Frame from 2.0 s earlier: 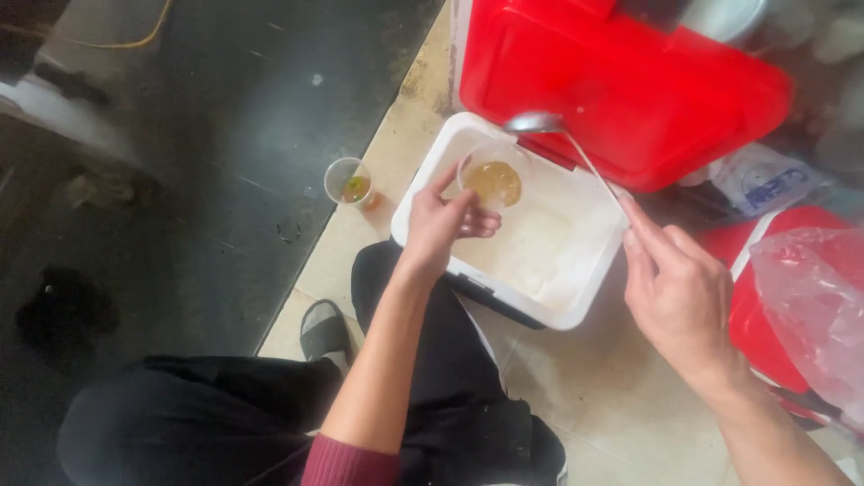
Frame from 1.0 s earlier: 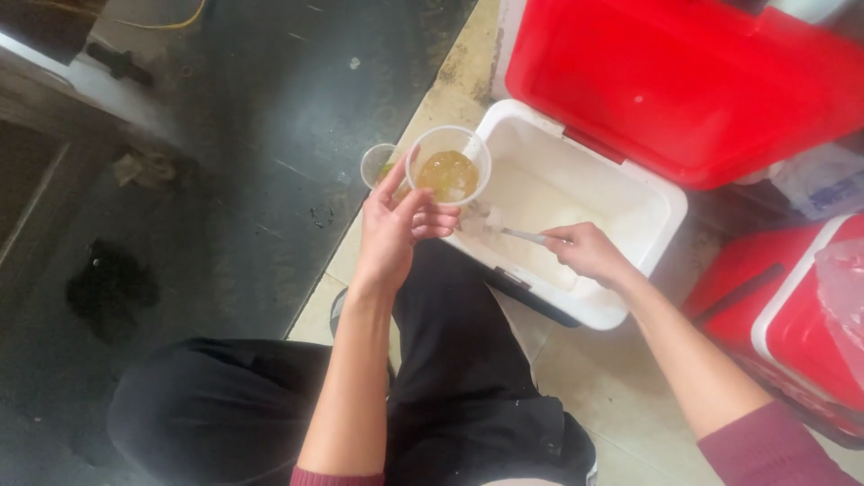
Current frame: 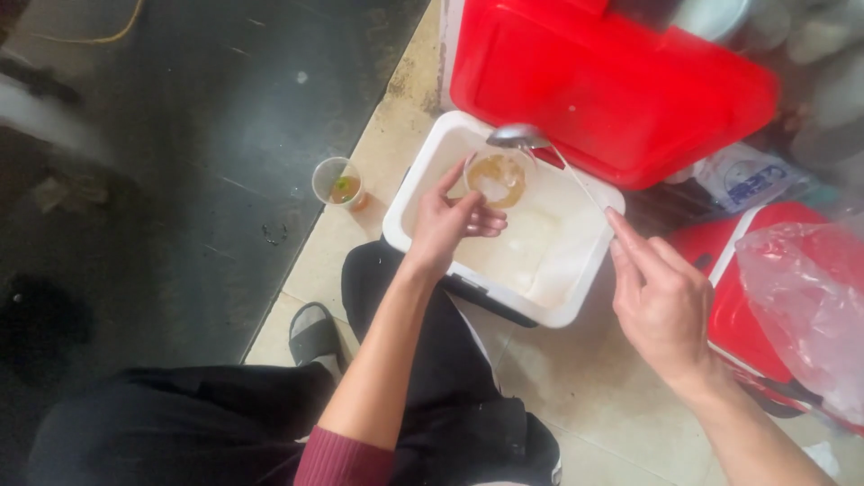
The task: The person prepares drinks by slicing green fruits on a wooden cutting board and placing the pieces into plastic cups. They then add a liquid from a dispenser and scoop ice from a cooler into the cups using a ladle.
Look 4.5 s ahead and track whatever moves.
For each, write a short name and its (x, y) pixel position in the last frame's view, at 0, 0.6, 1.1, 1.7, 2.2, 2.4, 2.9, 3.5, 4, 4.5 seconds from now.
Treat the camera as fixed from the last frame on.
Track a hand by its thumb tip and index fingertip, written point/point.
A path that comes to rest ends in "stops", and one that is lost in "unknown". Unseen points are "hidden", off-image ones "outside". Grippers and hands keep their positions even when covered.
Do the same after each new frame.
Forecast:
metal slotted ladle: (551, 149) (492, 237) (550, 216) (580, 100) (528, 226) (536, 218) (553, 240) (463, 246) (469, 250) (475, 238)
clear plastic cup of yellow drink: (495, 178) (437, 189) (451, 184) (467, 168) (223, 193) (236, 224) stops
left hand: (481, 196)/(470, 155) (422, 206)/(404, 166) (439, 207)/(420, 162) (445, 194)/(427, 142) (242, 217)/(212, 191) (245, 241)/(208, 230) (242, 266)/(257, 264) (333, 201)/(322, 197) (342, 198)/(333, 186) (337, 206)/(334, 193)
right hand: (613, 247)/(612, 214) (523, 259)/(518, 261) (616, 236)/(610, 229) (632, 230)/(636, 196) (573, 261)/(570, 252) (569, 247)/(562, 237) (567, 258)/(571, 266) (495, 253)/(490, 253) (510, 254)/(503, 258) (523, 249)/(514, 249)

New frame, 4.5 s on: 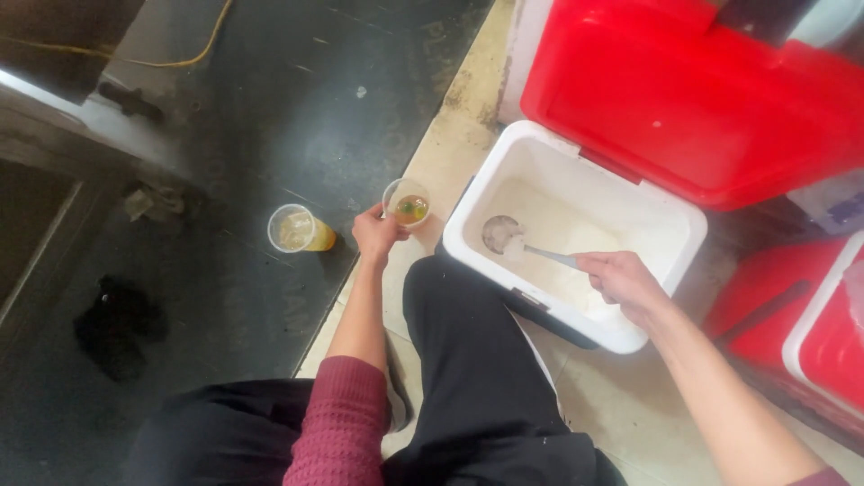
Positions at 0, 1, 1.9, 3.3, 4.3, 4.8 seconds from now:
metal slotted ladle: (531, 248) (644, 135) (514, 242) (552, 213) (607, 276) (657, 257)
clear plastic cup of drink with green fruit: (408, 204) (544, 177) (456, 186) (451, 199) (493, 206) (545, 211)
left hand: (390, 214)/(387, 200) (507, 181)/(505, 150) (426, 203)/(416, 165) (428, 217)/(410, 174) (460, 225)/(447, 178) (517, 224)/(508, 183)
right hand: (583, 262)/(572, 261) (686, 254)/(691, 226) (566, 248)/(556, 248) (568, 228)/(566, 240) (645, 260)/(635, 262) (760, 245)/(744, 255)

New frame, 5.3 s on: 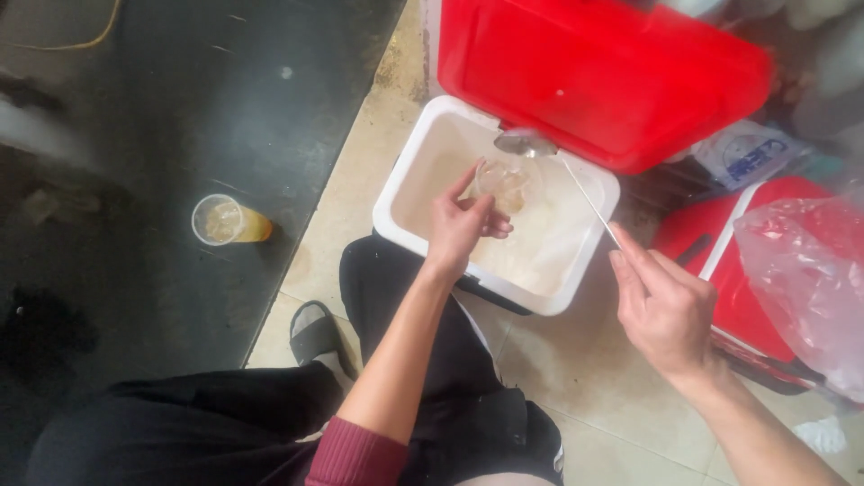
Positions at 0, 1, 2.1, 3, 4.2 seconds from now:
clear plastic cup of drink with green fruit: (508, 186) outside hidden hidden hidden
red cooler lid: (597, 77) (455, 225) hidden hidden hidden
left hand: (490, 195)/(480, 158) outside unknown
right hand: (618, 254)/(619, 227) (346, 156)/(337, 148) unknown

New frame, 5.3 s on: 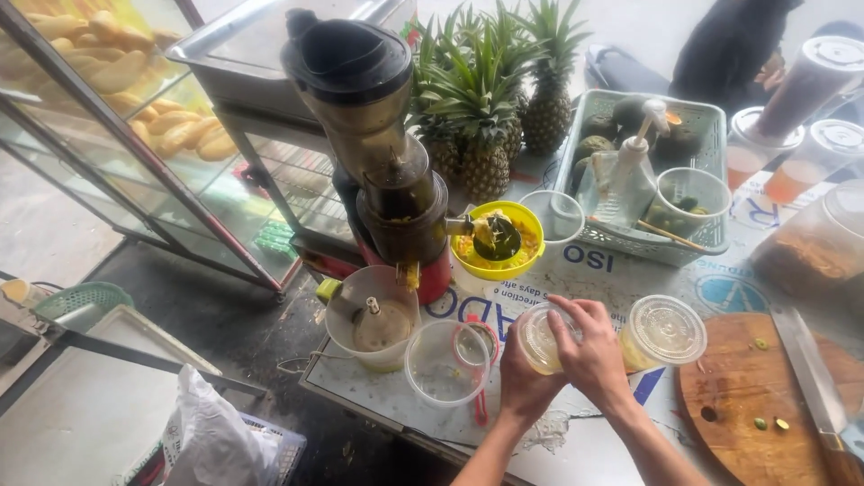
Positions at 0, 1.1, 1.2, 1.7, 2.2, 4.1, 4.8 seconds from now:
clear plastic cup of drink with green fruit: (543, 342) (542, 323) stops
clear plastic cup lid: (547, 333) (562, 318) stops
left hand: (581, 362)/(534, 314) (574, 399)/(561, 377) (610, 426)/(605, 410) outside outside unknown
right hand: (550, 316)/(553, 298) outside outside outside outside outside unknown

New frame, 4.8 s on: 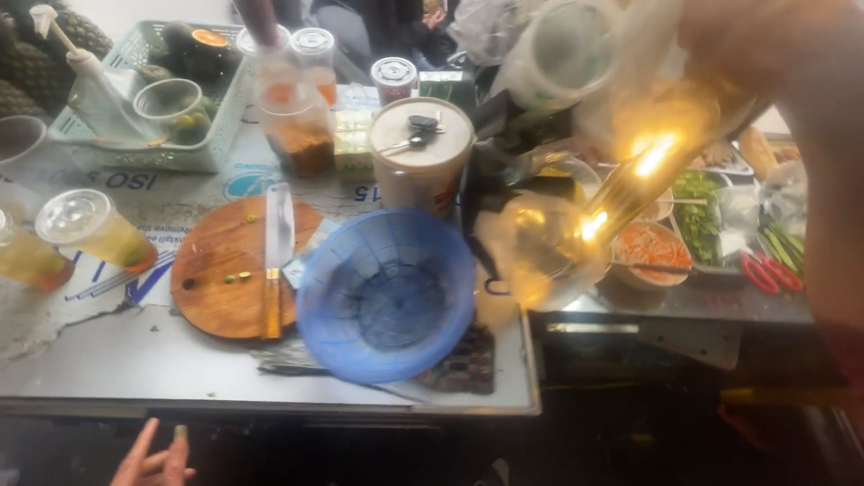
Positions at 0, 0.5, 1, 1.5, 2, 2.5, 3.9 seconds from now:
clear plastic cup carrier bag: hidden hidden hidden (177, 322) (172, 290) (68, 339) (26, 191)
clear plastic cup carrier bag: hidden hidden hidden (284, 341) (259, 298) (224, 305) (224, 305)
left hand: (183, 441)/(155, 412) (104, 407)/(112, 387) (157, 354)/(155, 308) (134, 304)/(182, 298) (151, 280)/(149, 295) (24, 303)/(83, 305) outside

